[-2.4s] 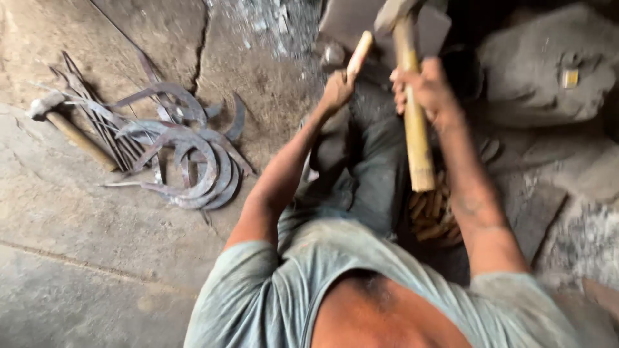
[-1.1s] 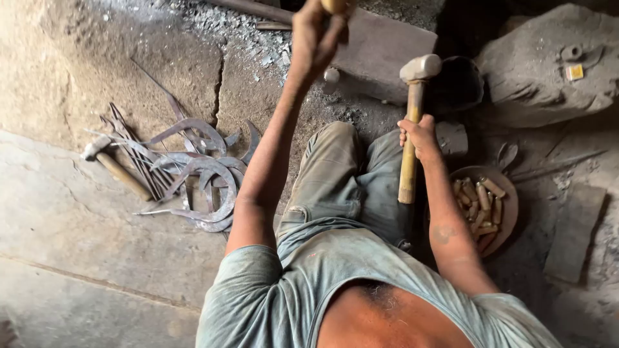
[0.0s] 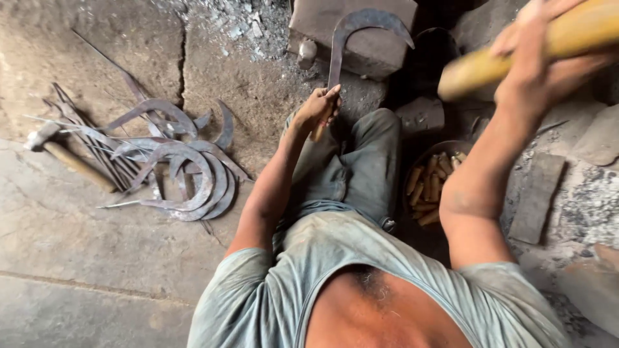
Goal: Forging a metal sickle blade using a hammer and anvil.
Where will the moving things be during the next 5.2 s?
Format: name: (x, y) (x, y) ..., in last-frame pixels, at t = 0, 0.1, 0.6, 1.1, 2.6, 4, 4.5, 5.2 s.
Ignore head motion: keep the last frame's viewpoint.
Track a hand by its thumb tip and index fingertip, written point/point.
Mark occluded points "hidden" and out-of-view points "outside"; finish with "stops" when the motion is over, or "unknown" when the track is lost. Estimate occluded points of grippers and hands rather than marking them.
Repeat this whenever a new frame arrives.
sledge hammer with yellowish wooden handle: (571, 34) (560, 18) (472, 32) (430, 34) (403, 61) (585, 38) (434, 32) (460, 18)
curved sickle with wooden handle: (340, 34) (343, 28) (328, 37) (322, 36) (303, 41) (357, 51) (369, 52) (382, 64)
left hand: (340, 84)/(338, 102) (341, 83)/(338, 102) (333, 93)/(330, 113) (332, 97)/(330, 114) (319, 93)/(317, 107) (337, 95)/(339, 111) (342, 100)/(342, 113) (352, 109)/(352, 127)
right hand: (435, 60)/(440, 57) (403, 62)/(408, 60) (431, 37)/(441, 41) (406, 47)/(411, 53) (387, 85)/(394, 88) (535, 11)/(563, 8) (399, 59)/(408, 65) (409, 35)/(418, 38)

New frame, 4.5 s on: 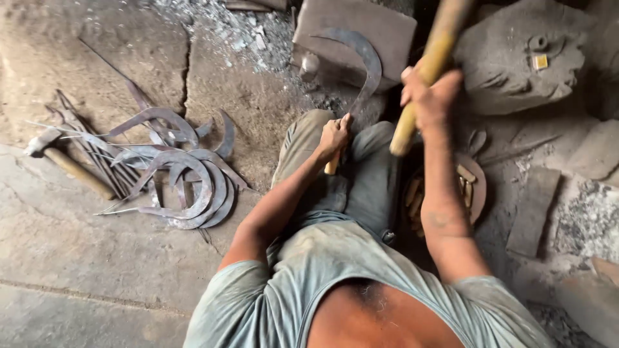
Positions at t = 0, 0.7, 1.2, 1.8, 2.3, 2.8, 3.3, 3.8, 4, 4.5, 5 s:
sledge hammer with yellowish wooden handle: (435, 53) (459, 41) (424, 44) (402, 44) (400, 55) (424, 63) (396, 64) (383, 95) (385, 95) (384, 89) (395, 97)
curved sickle with wooden handle: (373, 72) (386, 83) (388, 81) (382, 78) (359, 63) (353, 61) (349, 57) (326, 49) (276, 53) (191, 195) (151, 289)
left hand: (347, 117)/(348, 129) (357, 125)/(357, 142) (358, 125)/(360, 143) (359, 121)/(356, 142) (343, 109)/(345, 128) (337, 102)/(340, 116) (334, 97)/(339, 114) (330, 96)/(332, 113) (303, 96)/(299, 109) (208, 186)/(209, 193) (185, 234)/(187, 237)
right hand: (403, 78)/(411, 83) (412, 57)/(420, 59) (392, 58)/(399, 63) (374, 72)/(383, 77) (375, 78)/(384, 81) (398, 76)/(414, 75) (384, 86)/(392, 84) (373, 120)/(379, 120) (373, 115)/(380, 117) (369, 108)/(384, 100) (377, 112)/(388, 105)

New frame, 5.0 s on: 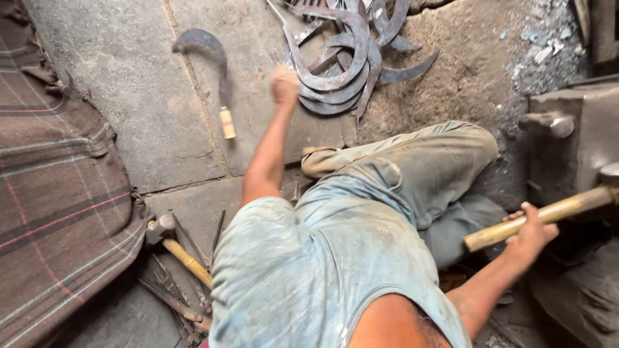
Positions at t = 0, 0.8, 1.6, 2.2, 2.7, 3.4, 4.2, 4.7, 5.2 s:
sledge hammer with yellowish wooden handle: (551, 214) (535, 217) outside outside outside outside outside outside outside
curved sickle with wooden handle: (221, 66) (215, 52) stops
curved sickle blade with thin tang: (356, 21) (315, 31) (521, 113) (506, 104) (540, 86) (551, 126) (544, 119) (531, 129) (526, 111)
left hand: (293, 70)/(290, 74) (327, 61)/(315, 50) (507, 120)/(515, 122) (491, 104)/(489, 106) (527, 80)/(514, 93) (542, 130)/(521, 145) (542, 127)/(525, 135) (517, 133)/(501, 147) (515, 105)/(515, 108)
right hand: (524, 202)/(535, 208) (548, 213)/(530, 205) (600, 250)/(579, 252) outside/(590, 183) outside outside (598, 171)/(568, 186) (597, 193)/(575, 206) (608, 232)/(571, 230)

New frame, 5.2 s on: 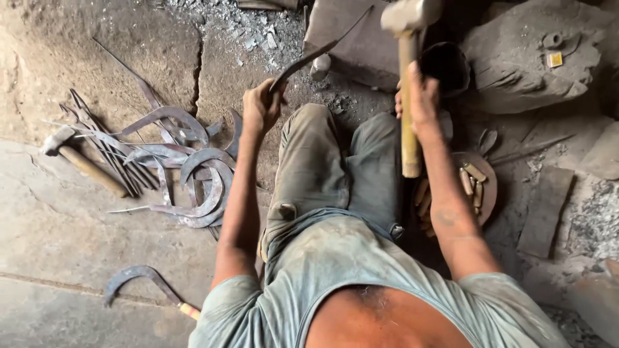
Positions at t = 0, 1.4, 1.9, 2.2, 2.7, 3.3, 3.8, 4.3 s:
curved sickle blade with thin tang: (300, 64) (263, 96) (270, 75) (284, 74) (324, 107) (371, 148) (366, 145) (371, 142)
short wooden sickle handle: hidden hidden hidden (447, 181) (490, 129) (511, 98) (513, 91) (498, 76)
left hand: (276, 85)/(281, 83) (248, 112)/(254, 120) (249, 110)/(252, 117) (259, 108)/(258, 117) (292, 128)/(299, 127) (324, 162)/(332, 164) (316, 166)/(329, 164) (335, 166)/(342, 178)
right hand: (410, 67)/(404, 87) (403, 68)/(391, 93) (445, 161)/(452, 156) (441, 171)/(445, 164) (494, 134)/(495, 129) (547, 80)/(539, 83) (552, 69)/(546, 69) (563, 40)/(533, 64)

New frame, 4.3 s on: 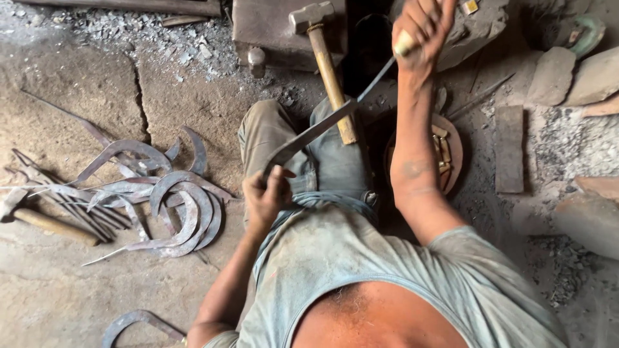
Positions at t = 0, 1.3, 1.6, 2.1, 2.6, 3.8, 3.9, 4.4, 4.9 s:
sledge hammer with yellowish wooden handle: (327, 68) (323, 80) (332, 84) (297, 82) (289, 58) (418, 105) (420, 117) (412, 119) (364, 106)
curved sickle blade with thin tang: (309, 135) (250, 48) (249, 62) (244, 57) (236, 66) (301, 62) (299, 59) (296, 87) (302, 116)
short wooden sickle handle: (407, 40) (259, 40) (256, 45) (253, 38) (246, 49) outside (282, 1) (272, 7) (279, 39)
left hand: (282, 168)/(293, 177) (281, 36)/(283, 29) (283, 38)/(267, 49) (280, 38)/(274, 50) (272, 42)/(259, 57) outside outside (283, 13)/(277, 17) (292, 54)/(288, 61)
right hand: outside/(432, 19) (319, 74)/(317, 75) (308, 49)/(311, 50) (276, 57)/(287, 54) (268, 45)/(271, 28) (383, 112)/(394, 98) (387, 114)/(399, 103) (383, 113)/(394, 107) (346, 111)/(354, 106)

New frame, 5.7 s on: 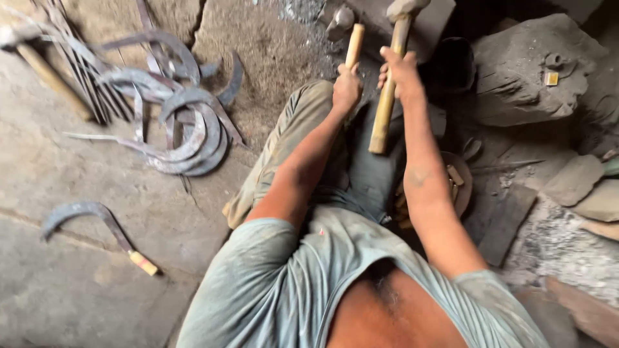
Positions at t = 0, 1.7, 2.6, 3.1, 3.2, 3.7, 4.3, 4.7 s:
sledge hammer with yellowish wooden handle: (393, 63) (387, 101) (558, 214) (544, 188) (543, 185) (425, 134) (499, 156) (517, 161)
curved sickle blade with thin tang: (345, 111) (348, 132) (348, 132) (348, 132) (348, 132) (348, 132) (351, 137) (351, 143)
short wooden sickle handle: (354, 46) (358, 90) (358, 90) (358, 90) (358, 90) (358, 90) (366, 77) (379, 70)
short metal chisel: hidden hidden (424, 83) (444, 95) (459, 92) (445, 60) (241, 87) (242, 149)
left hand: (357, 72)/(348, 71) outside (388, 54)/(390, 49) (397, 65)/(396, 62) (401, 64)/(399, 63) (382, 48)/(391, 43) (369, 85)/(356, 88) (379, 74)/(366, 77)
right hand: (381, 52)/(391, 61) (371, 99)/(377, 106) (568, 191)/(567, 194) unknown

